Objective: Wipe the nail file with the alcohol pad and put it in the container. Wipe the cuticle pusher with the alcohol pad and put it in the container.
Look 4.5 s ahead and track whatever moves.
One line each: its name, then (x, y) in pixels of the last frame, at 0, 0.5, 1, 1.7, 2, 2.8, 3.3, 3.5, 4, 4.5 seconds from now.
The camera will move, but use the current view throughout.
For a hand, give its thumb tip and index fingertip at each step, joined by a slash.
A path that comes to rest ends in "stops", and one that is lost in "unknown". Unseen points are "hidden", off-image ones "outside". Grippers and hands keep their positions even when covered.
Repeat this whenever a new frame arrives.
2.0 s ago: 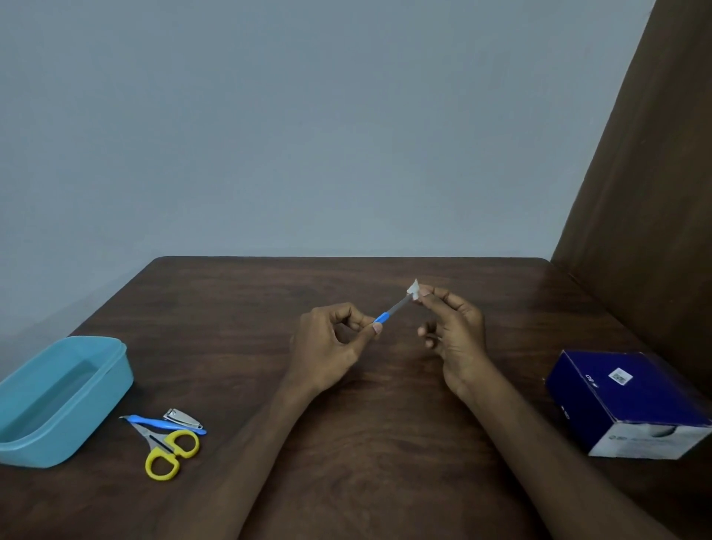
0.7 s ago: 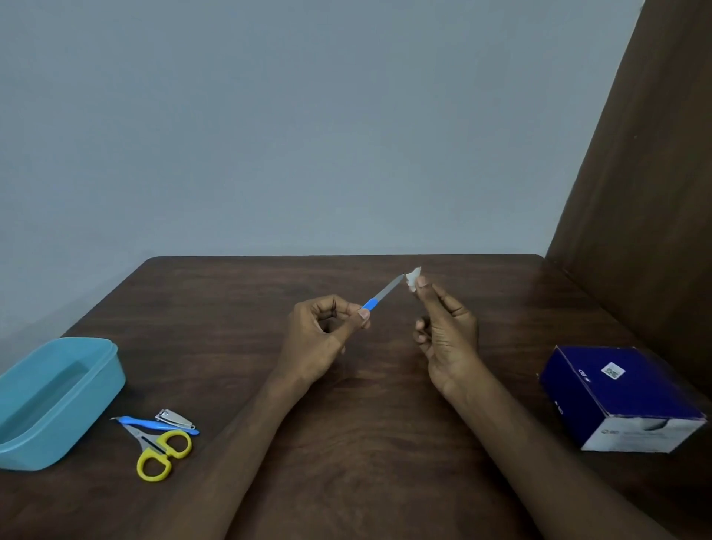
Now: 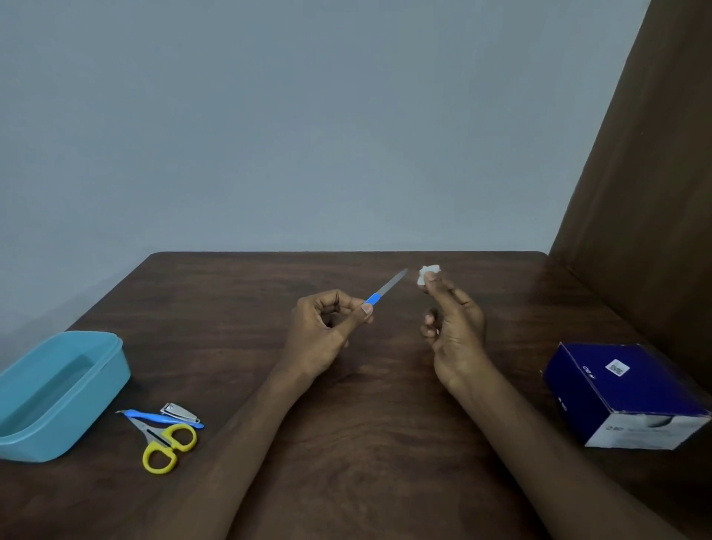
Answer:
metal nail file with blue handle: (382, 292) (386, 289) (363, 312) (371, 307) (367, 293) (374, 303) (333, 323) (249, 334) (54, 362) hidden
small white alcohol pad: (428, 274) (381, 298) (369, 310) (388, 305) (391, 294) (396, 289) (353, 319) (315, 346) (306, 362) (315, 363)
left hand: (366, 305)/(364, 317) (374, 311)/(374, 312) (352, 292)/(355, 292) (363, 303)/(364, 304) (355, 293)/(357, 292) (366, 308)/(369, 313) (333, 327)/(332, 332) (249, 338)/(244, 350) (39, 378)/(13, 384) (62, 382)/(26, 371)
right hand: (422, 281)/(421, 282) (383, 300)/(380, 308) (374, 312)/(376, 317) (388, 304)/(391, 307) (393, 296)/(391, 297) (399, 293)/(396, 298) (357, 324)/(360, 325) (324, 350)/(326, 349) (312, 365)/(312, 362) (321, 366)/(320, 362)

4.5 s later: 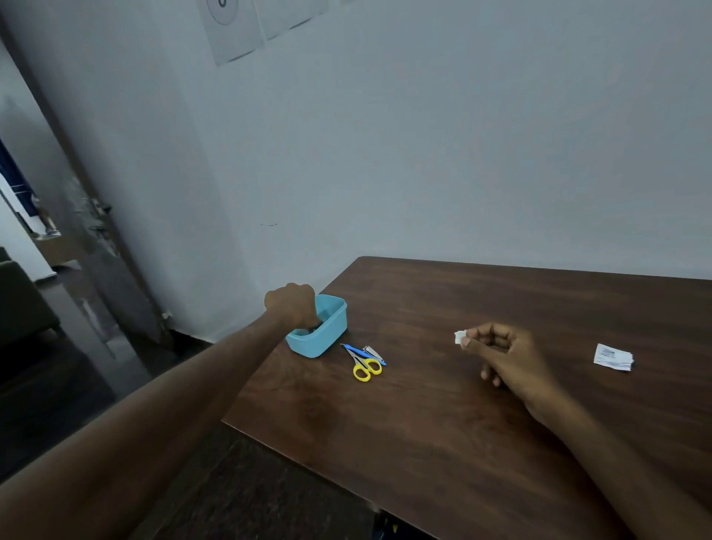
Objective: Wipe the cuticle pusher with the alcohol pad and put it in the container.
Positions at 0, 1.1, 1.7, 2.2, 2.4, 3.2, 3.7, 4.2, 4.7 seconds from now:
small white alcohol pad: (461, 337) (470, 333) (522, 318) (533, 314) (533, 317) (542, 295) (533, 307) (514, 310) (519, 317)
blue cuticle pusher: (364, 354) (370, 323) (502, 296) (509, 300) (511, 298) (524, 307) (521, 310) (500, 302) (503, 303)
left hand: (318, 318)/(305, 309) (354, 323)/(350, 317) (497, 309)/(494, 303) (500, 309)/(500, 307) (502, 312)/(503, 305) (505, 315)/(510, 310) (501, 308)/(504, 307) (481, 289)/(483, 291) (485, 289)/(486, 293)
right hand: (465, 340)/(465, 338) (475, 335)/(476, 335) (521, 320)/(521, 312) (524, 315)/(530, 311) (531, 317)/(533, 311) (545, 298)/(543, 290) (542, 309)/(534, 298) (522, 308)/(518, 304) (522, 314)/(525, 299)

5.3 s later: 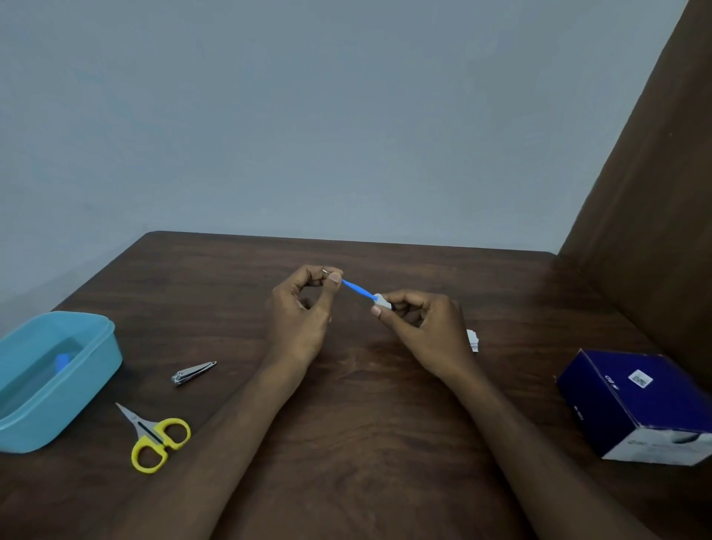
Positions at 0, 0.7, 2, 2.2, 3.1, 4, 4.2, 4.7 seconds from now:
blue cuticle pusher: (357, 288) (354, 287) (357, 285) (356, 286) (354, 288) (363, 298) (368, 294) (365, 301)
left hand: (334, 274)/(337, 276) (329, 271)/(335, 272) (336, 271)/(339, 272) (332, 270)/(335, 273) (335, 267)/(333, 287) (353, 276)/(343, 297) (351, 279)/(354, 276) (354, 275)/(340, 296)

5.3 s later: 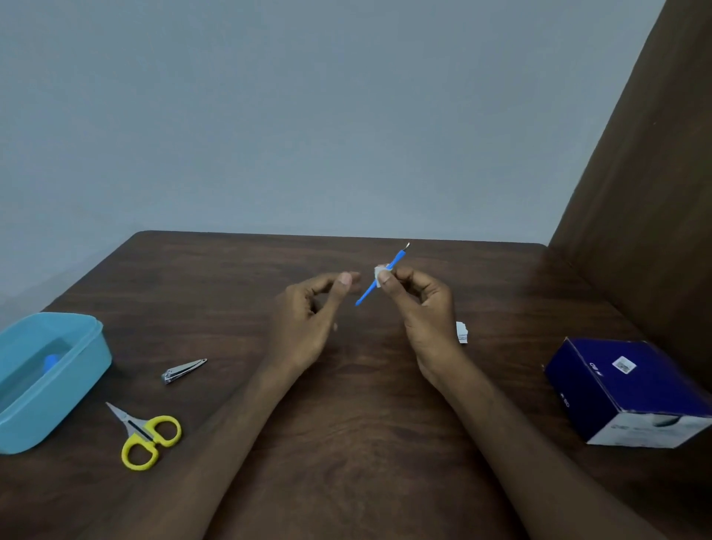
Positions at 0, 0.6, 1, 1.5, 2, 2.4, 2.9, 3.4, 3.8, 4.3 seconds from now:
small white alcohol pad: (380, 273) (365, 283) (382, 272) (379, 275) (378, 276) (388, 271) (378, 274) (380, 277) (394, 269) (389, 272)
left hand: (346, 274)/(357, 275) (371, 310)/(356, 315) (369, 303)/(362, 310) (368, 301)/(358, 307) (369, 299)/(365, 311) (361, 291)/(366, 306) (365, 295)/(364, 312) (370, 303)/(368, 320) (369, 302)/(370, 315) (366, 299)/(370, 314)
right hand: (381, 274)/(378, 277) (365, 282)/(361, 292) (382, 271)/(379, 277) (381, 272)/(377, 280) (380, 275)/(378, 280) (393, 268)/(381, 272) (382, 276)/(370, 274) (381, 277)/(375, 284) (394, 270)/(389, 271) (393, 269)/(388, 275)

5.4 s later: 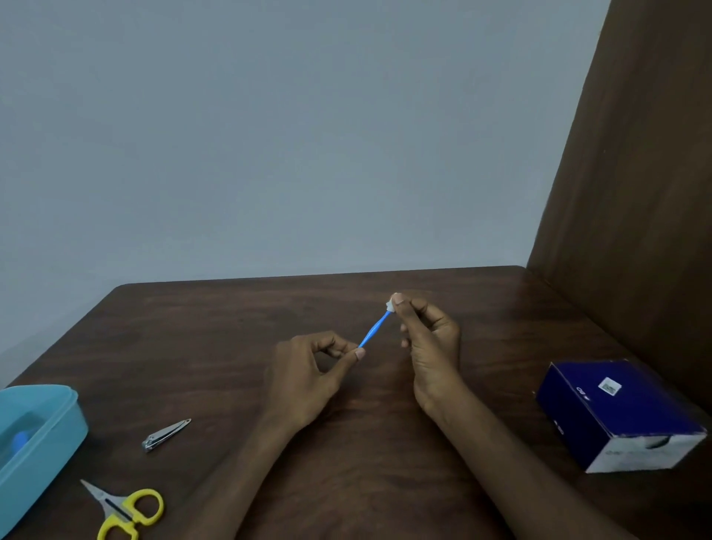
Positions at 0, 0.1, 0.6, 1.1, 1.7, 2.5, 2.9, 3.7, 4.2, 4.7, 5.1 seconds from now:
small white alcohol pad: (392, 305) (393, 303) (393, 307) (391, 298) (404, 292) (383, 303) (370, 309) (359, 316) (370, 310) (369, 311) (374, 309)
blue cuticle pusher: (377, 325) (377, 324) (375, 328) (372, 324) (371, 316) (367, 312) (364, 308) (362, 312) (369, 321) (366, 320) (371, 324)
left hand: (361, 348)/(357, 355) (358, 346)/(355, 353) (358, 348)/(352, 355) (357, 344)/(354, 351) (352, 340)/(350, 348) (352, 339)/(350, 347) (349, 338)/(346, 348) (352, 341)/(348, 351) (362, 350)/(357, 360) stops
right hand: (398, 301)/(393, 306) (398, 300)/(394, 303) (397, 300)/(391, 306) (385, 302)/(380, 305) (403, 298)/(396, 297) (385, 306)/(376, 310) (374, 309)/(361, 311) (363, 316)/(357, 317) (371, 315)/(363, 314) (373, 314)/(362, 317) (375, 311)/(368, 313)

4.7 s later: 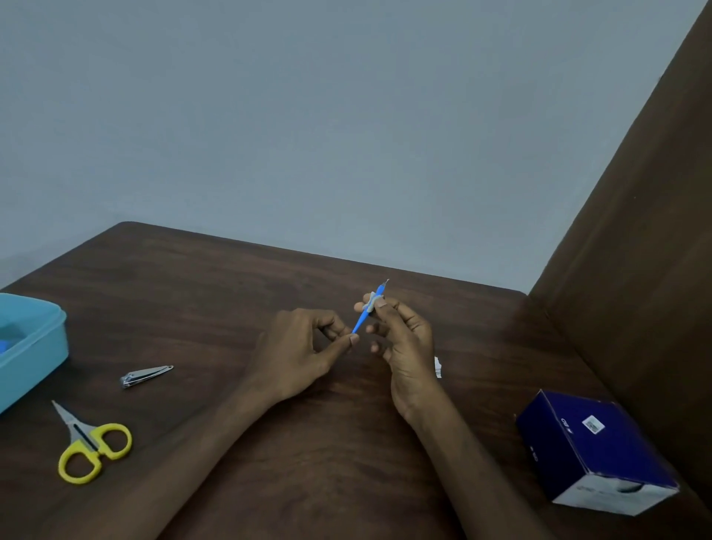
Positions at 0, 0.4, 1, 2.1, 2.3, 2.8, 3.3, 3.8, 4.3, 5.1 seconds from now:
small white alcohol pad: (373, 301) (379, 300) (383, 301) (393, 302) (389, 301) (369, 305) (387, 299) (359, 313) (358, 315) (339, 329)
blue cuticle pusher: (368, 308) (373, 313) (374, 315) (376, 317) (374, 316) (374, 304) (380, 310) (373, 299) (387, 294) (323, 293)
left hand: (357, 335)/(349, 345) (359, 340)/(352, 348) (357, 337)/(352, 343) (354, 334)/(351, 340) (354, 333)/(349, 340) (354, 326)/(350, 342) (355, 328)/(352, 343) (354, 328)/(352, 328) (353, 319)/(347, 320) (316, 288)/(322, 290)
right hand: (376, 304)/(365, 305) (379, 301)/(372, 302) (390, 298)/(379, 302) (400, 298)/(393, 304) (396, 298)/(388, 301) (376, 299)/(370, 307) (392, 296)/(384, 300) (364, 306)/(359, 316) (362, 307)/(359, 323) (339, 323)/(340, 334)

